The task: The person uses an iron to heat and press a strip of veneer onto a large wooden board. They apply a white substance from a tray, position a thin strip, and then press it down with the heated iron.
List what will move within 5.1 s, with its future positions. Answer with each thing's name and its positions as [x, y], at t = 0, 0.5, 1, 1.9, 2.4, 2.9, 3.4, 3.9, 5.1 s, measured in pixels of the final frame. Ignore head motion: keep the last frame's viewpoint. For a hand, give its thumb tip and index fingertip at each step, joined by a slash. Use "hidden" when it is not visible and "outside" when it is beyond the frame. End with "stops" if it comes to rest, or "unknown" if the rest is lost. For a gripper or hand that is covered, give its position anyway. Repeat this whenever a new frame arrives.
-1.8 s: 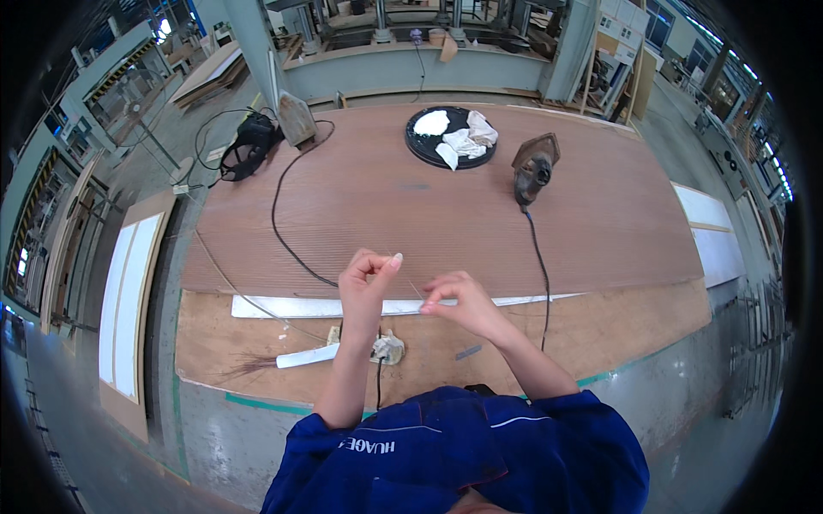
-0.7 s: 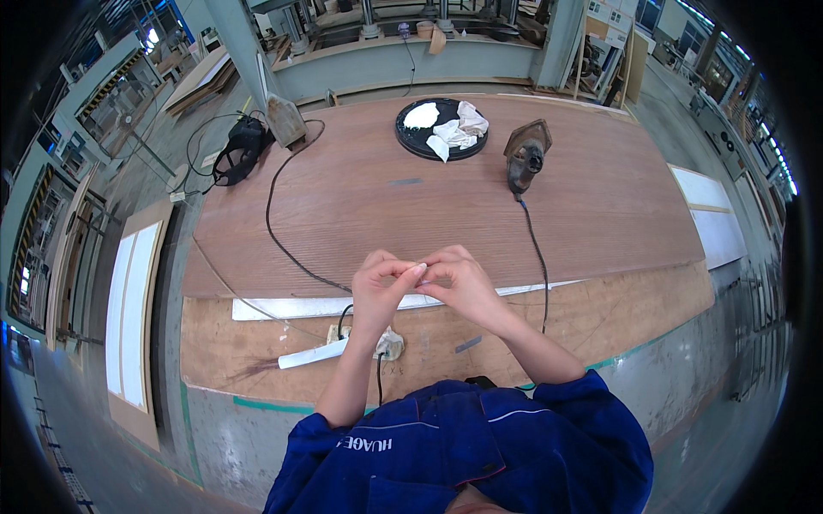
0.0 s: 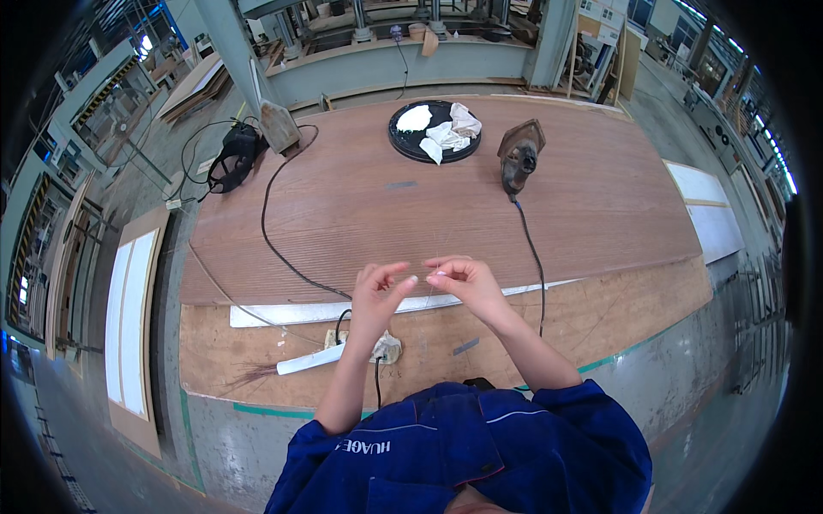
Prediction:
thin veneer strip: [423, 274] [431, 285] [434, 272] [377, 297] [347, 284] [323, 273] [331, 273] [337, 269] hidden
left hand: [412, 282]/[405, 269] [430, 297]/[424, 295] [428, 301]/[421, 302] [370, 315]/[366, 320] [315, 315]/[313, 315] [325, 292]/[322, 291] [333, 290]/[329, 289] [339, 289]/[335, 289] [347, 247]/[351, 253]
right hand: [431, 281]/[431, 282] [433, 277]/[433, 278] [489, 208]/[486, 207] [459, 199]/[457, 205] [440, 160]/[439, 171] [455, 151]/[458, 153] [446, 137]/[453, 139] [473, 150]/[478, 146] [476, 151]/[480, 151]

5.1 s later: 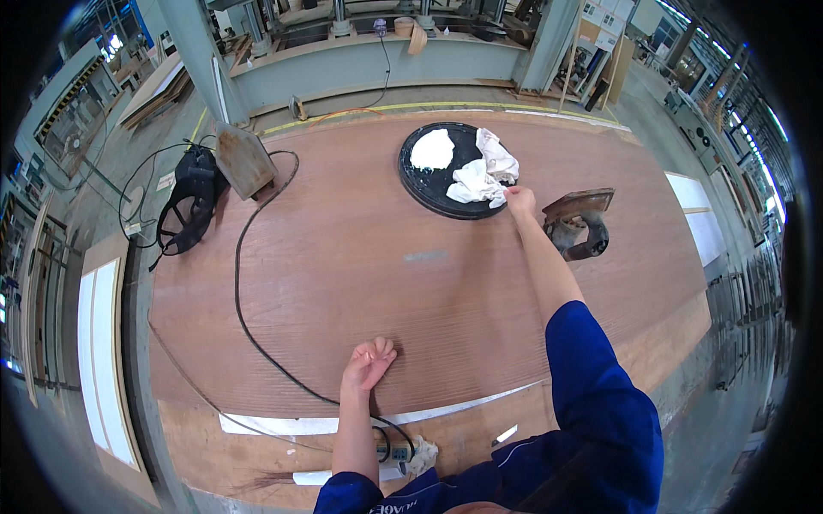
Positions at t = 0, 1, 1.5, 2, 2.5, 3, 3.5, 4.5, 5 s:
left hand: [369, 356]/[373, 361] [371, 352]/[376, 360] [377, 352]/[379, 360] stops
right hand: [506, 192]/[510, 192] [507, 188]/[510, 190] [503, 185]/[508, 184] [506, 180]/[508, 182] [501, 182]/[508, 180] [505, 176]/[507, 174] [507, 178]/[508, 181] [502, 176]/[505, 171] [498, 179]/[501, 177]

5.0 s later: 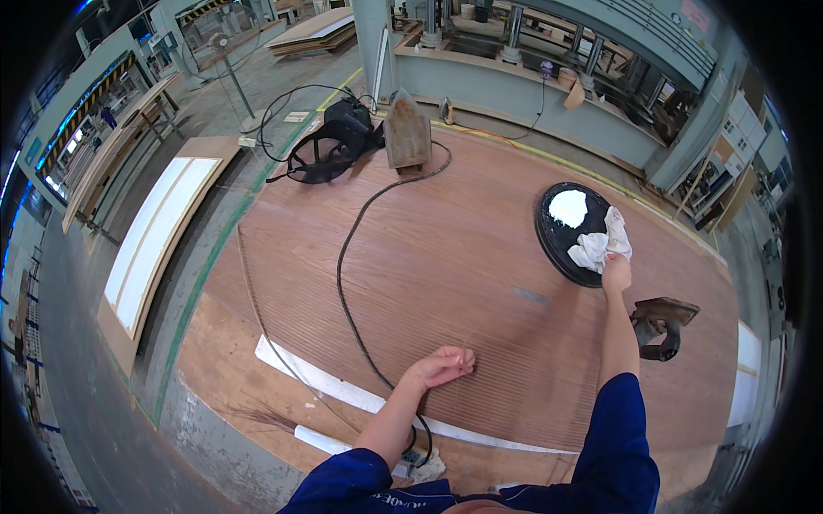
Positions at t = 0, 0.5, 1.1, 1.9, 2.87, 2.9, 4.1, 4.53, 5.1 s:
left hand: [458, 358]/[453, 367] [457, 359]/[454, 367] [453, 359]/[451, 367] [448, 351]/[447, 357] [516, 482]/[509, 479] [518, 487]/[511, 484] [388, 389]/[393, 398] [400, 407]/[400, 413] [390, 416]/[383, 425]
right hand: [609, 258]/[611, 257] [613, 253]/[621, 259] [614, 259]/[614, 265] [667, 348]/[624, 320] [582, 463]/[557, 439] [574, 464]/[548, 441] [576, 492]/[577, 484] [567, 492]/[568, 488] [558, 488]/[558, 487]

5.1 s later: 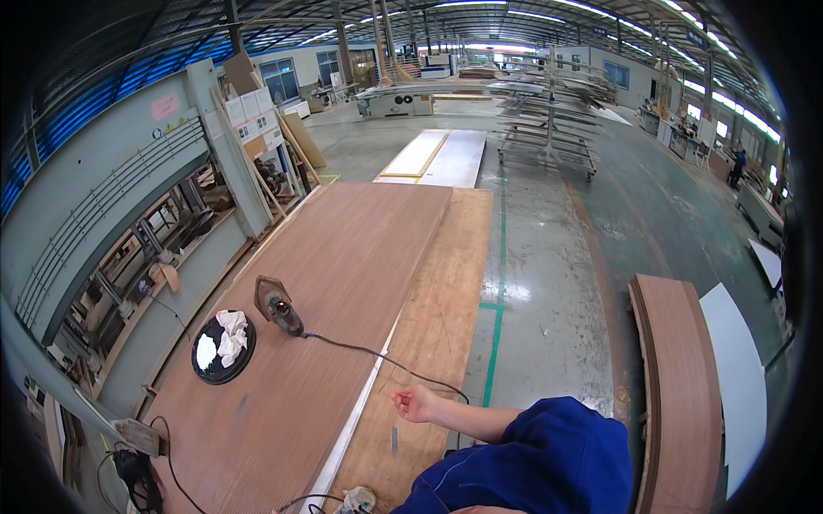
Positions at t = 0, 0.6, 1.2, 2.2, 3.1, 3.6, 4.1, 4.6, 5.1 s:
electric iron with black handle and indicator light: [278, 307] [278, 307] [278, 307] [278, 307] [280, 309] [278, 305] [281, 323] [270, 330] [263, 340]
thin veneer strip: hidden hidden hidden hidden [228, 410] [240, 401] [253, 391] stops
left hand: outside [282, 512]/outside outside [237, 449]/[235, 447] [228, 417]/[225, 413] [248, 402]/[246, 400] stops
right hand: [398, 392]/[393, 393] [405, 390]/[400, 391] [382, 399]/[376, 403] [254, 413]/[245, 400] [296, 322]/[303, 298] [286, 290]/[287, 283] [293, 307]/[303, 306] [281, 321]/[293, 316] [282, 340]/[288, 330]

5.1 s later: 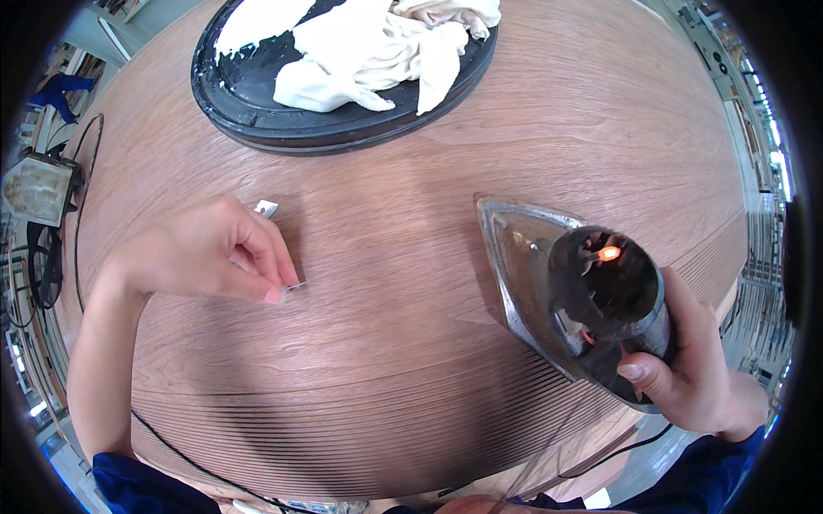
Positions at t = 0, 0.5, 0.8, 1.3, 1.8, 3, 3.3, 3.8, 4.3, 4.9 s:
electric iron with black handle and indicator light: [581, 296] [544, 301] [531, 300] [505, 303] [476, 303] [414, 321] [419, 324] [389, 330] [353, 332] [355, 331]
thin veneer strip: [294, 287] [289, 288] [288, 288] [290, 286] [292, 284] [291, 270] [297, 269] [295, 269] [309, 260] [292, 259]
left hand: [277, 307]/[272, 301] [273, 306]/[270, 299] [271, 306]/[270, 297] [274, 302]/[263, 300] [272, 299]/[272, 293] [271, 287]/[272, 278] [274, 287]/[272, 280] [275, 289]/[274, 280] [276, 280]/[273, 271] [255, 289]/[254, 266]
right hand: [610, 380]/[627, 296] [587, 396]/[603, 305] [579, 389]/[596, 302] [556, 402]/[581, 316] [539, 387]/[572, 312] [510, 372]/[528, 287] [511, 376]/[532, 287] [487, 390]/[517, 294] [456, 394]/[502, 303] [454, 391]/[502, 300]

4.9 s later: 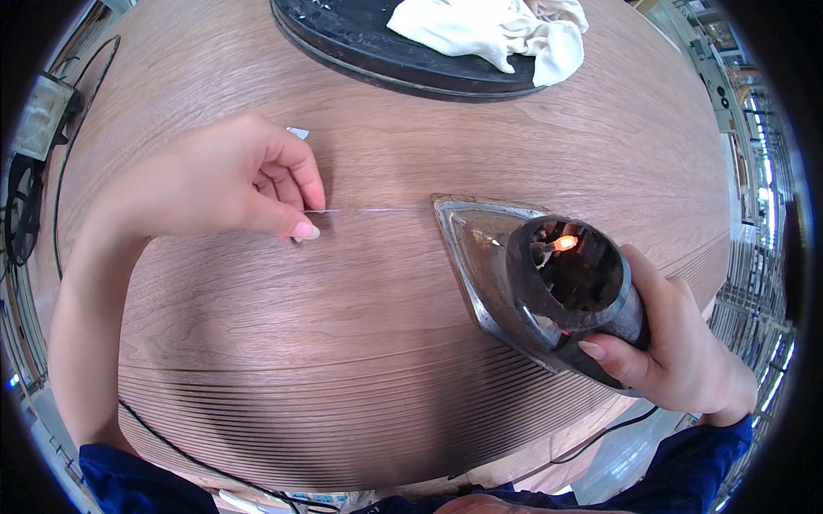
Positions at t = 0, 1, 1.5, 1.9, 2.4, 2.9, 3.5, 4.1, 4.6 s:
electric iron with black handle and indicator light: [545, 283] [536, 284] [529, 283] [520, 281] [504, 280] [492, 279] [481, 283] [479, 283] [474, 284]
thin veneer strip: [363, 209] [353, 224] [349, 221] [339, 226] [328, 227] [322, 226] [320, 226] [321, 227] [321, 232]
left hand: [311, 243]/[308, 214] [297, 241]/[286, 238] [295, 240]/[287, 231] [284, 252]/[279, 238] [278, 253]/[272, 237] [276, 245]/[273, 235] [277, 241]/[274, 234] [282, 239]/[280, 234] [286, 237]/[282, 231]
right hand: [580, 354]/[587, 274] [574, 356]/[579, 277] [572, 355]/[580, 270] [563, 356]/[571, 269] [548, 354]/[561, 269] [537, 358]/[552, 265] [524, 368]/[544, 265] [525, 372]/[540, 264] [520, 373]/[535, 262]

